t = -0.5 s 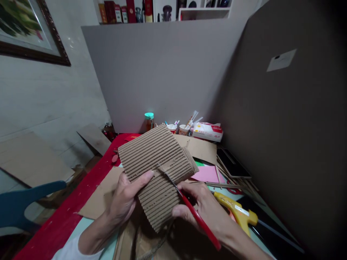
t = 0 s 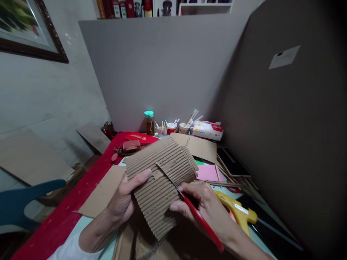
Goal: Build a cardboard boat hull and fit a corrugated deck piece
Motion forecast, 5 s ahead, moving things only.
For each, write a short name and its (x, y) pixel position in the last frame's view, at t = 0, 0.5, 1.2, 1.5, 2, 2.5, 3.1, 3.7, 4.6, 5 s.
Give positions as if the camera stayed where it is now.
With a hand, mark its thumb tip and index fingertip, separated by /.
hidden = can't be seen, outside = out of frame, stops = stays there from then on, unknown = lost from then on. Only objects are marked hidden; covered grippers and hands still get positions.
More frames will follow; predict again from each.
red-handled scissors: (190, 205) (189, 207) (188, 210) (188, 211) (188, 208) (189, 209) (189, 208) (201, 209) (232, 175) (244, 159)
corrugated cardboard deck piece: (157, 185) (156, 182) (157, 190) (158, 192) (161, 197) (164, 203) (166, 206) (177, 225) (178, 252) (179, 183)
left hand: (151, 169)/(148, 155) (157, 177)/(152, 155) (155, 173)/(148, 156) (156, 173)/(152, 157) (160, 180)/(157, 161) (165, 182)/(167, 167) (168, 188)/(175, 181) (182, 197)/(193, 196) (206, 216)/(210, 192) (163, 196)/(173, 173)

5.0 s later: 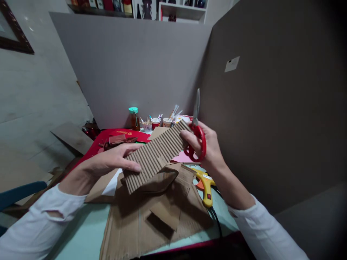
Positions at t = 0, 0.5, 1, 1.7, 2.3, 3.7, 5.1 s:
red-handled scissors: (196, 133) (184, 145) (176, 149) (176, 165) (171, 173) (172, 169) (175, 172)
corrugated cardboard deck piece: (156, 155) (148, 151) (147, 138) (119, 148) (126, 151) (126, 152) (130, 159)
left hand: (144, 166)/(153, 151) (130, 149)/(125, 142) (134, 144)/(137, 144) (131, 147)/(130, 146) (140, 150)/(143, 151) (143, 152)/(144, 154) (147, 162)/(155, 163)
right hand: (179, 132)/(183, 131) (170, 144)/(181, 148) (164, 142)/(169, 148) (161, 165)/(168, 164) (153, 174)/(157, 167) (157, 170)/(166, 172) (158, 175)/(168, 174)

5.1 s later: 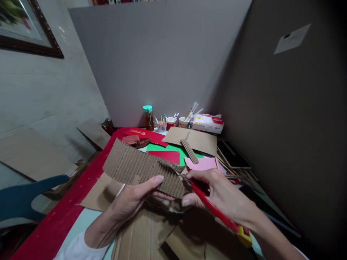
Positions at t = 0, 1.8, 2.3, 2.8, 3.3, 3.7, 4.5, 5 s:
red-handled scissors: (201, 195) (221, 158) (195, 167) (219, 172) (216, 168) (185, 194) (183, 201) (186, 202)
corrugated cardboard deck piece: (142, 170) (133, 161) (142, 172) (159, 207) (175, 203) (161, 193) (158, 202) (161, 206)
left hand: (163, 175)/(173, 177) (150, 158)/(153, 160) (167, 171)/(173, 183) (140, 152)/(159, 170) (186, 180)/(186, 168) (162, 170)/(160, 153) (153, 163)/(154, 155) (158, 170)/(161, 160)
right hand: (177, 198)/(189, 195) (203, 152)/(205, 158) (179, 175)/(185, 162) (209, 184)/(201, 167) (199, 163)/(197, 157) (167, 210)/(170, 188) (168, 204)/(172, 203) (170, 206)/(171, 189)

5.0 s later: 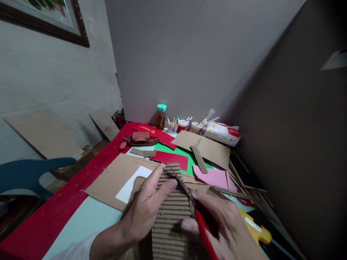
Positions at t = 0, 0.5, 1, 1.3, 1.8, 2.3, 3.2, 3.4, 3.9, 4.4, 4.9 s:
red-handled scissors: (198, 217) (200, 217) (200, 213) (223, 190) (205, 206) (228, 186) (225, 197) (209, 214) (204, 216) (201, 215) (233, 198)
corrugated cardboard deck piece: (171, 215) (174, 223) (173, 230) (171, 229) (170, 214) (179, 189) (150, 155) (150, 156) (153, 157) (153, 158) (161, 158)
left hand: (173, 175)/(174, 164) (183, 183)/(186, 179) (189, 187)/(198, 175) (184, 180)/(186, 173) (165, 164)/(173, 160) (188, 187)/(188, 177) (168, 163)/(162, 152) (168, 164)/(162, 148) (172, 168)/(167, 150) (172, 169)/(167, 150) (170, 181)/(171, 167)
right hand: (181, 218)/(182, 198) (182, 224)/(186, 191) (181, 206)/(184, 201) (202, 177)/(201, 180) (182, 203)/(181, 191) (209, 176)/(207, 171) (203, 191)/(201, 182) (185, 210)/(183, 187) (181, 220)/(181, 191) (181, 217)/(180, 194) (207, 188)/(207, 181)

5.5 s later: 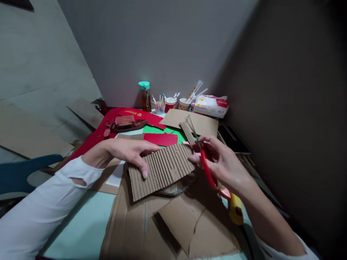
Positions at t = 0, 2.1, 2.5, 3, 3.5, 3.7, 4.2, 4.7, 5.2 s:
red-handled scissors: (204, 157) (184, 159) (200, 148) (207, 151) (206, 152) (206, 154) (205, 154) (207, 154) (204, 153)
corrugated cardboard deck piece: (162, 170) (150, 188) (163, 188) (178, 184) (181, 185) (181, 186) (181, 183) (182, 188) (182, 194)
cardboard boat hull: (175, 187) (164, 182) (176, 174) (182, 169) (185, 170) (184, 172) (184, 170) (185, 172) (185, 174)
left hand: (148, 175)/(165, 157) (156, 181)/(160, 167) (174, 170)/(179, 156) (178, 168)/(172, 149) (183, 172)/(174, 155) (181, 174)/(172, 157) (182, 168)/(177, 157) (190, 179)/(184, 161) (194, 189)/(184, 161)
right hand: (188, 156)/(194, 146) (186, 165)/(183, 154) (191, 154)/(199, 136) (190, 150)/(201, 137) (187, 152)/(197, 141) (186, 153)/(197, 142) (186, 153)/(198, 138) (190, 153)/(204, 136) (187, 154)/(199, 134)

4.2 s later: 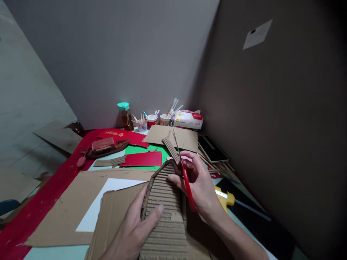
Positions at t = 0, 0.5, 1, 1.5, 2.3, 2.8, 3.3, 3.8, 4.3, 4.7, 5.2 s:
red-handled scissors: (184, 173) (186, 173) (185, 172) (181, 180) (175, 185) (171, 187) (177, 193) (199, 183) (189, 193) (183, 202) (179, 206)
corrugated cardboard deck piece: (164, 213) (165, 219) (166, 227) (143, 179) (143, 178) (146, 181) (144, 197) (159, 187) (143, 187) (97, 157) (93, 156)
cardboard boat hull: (164, 197) (165, 199) (167, 201) (137, 160) (141, 160) (142, 166) (132, 180) (119, 200) (111, 213) stops
left hand: (163, 195)/(160, 180) (171, 208)/(167, 183) (176, 219)/(167, 184) (145, 170)/(140, 160) (138, 165)/(141, 161) (150, 176)/(149, 166) unknown
right hand: (166, 176)/(177, 157) (170, 175)/(181, 155) (168, 176)/(178, 152) (160, 184)/(166, 171) unknown

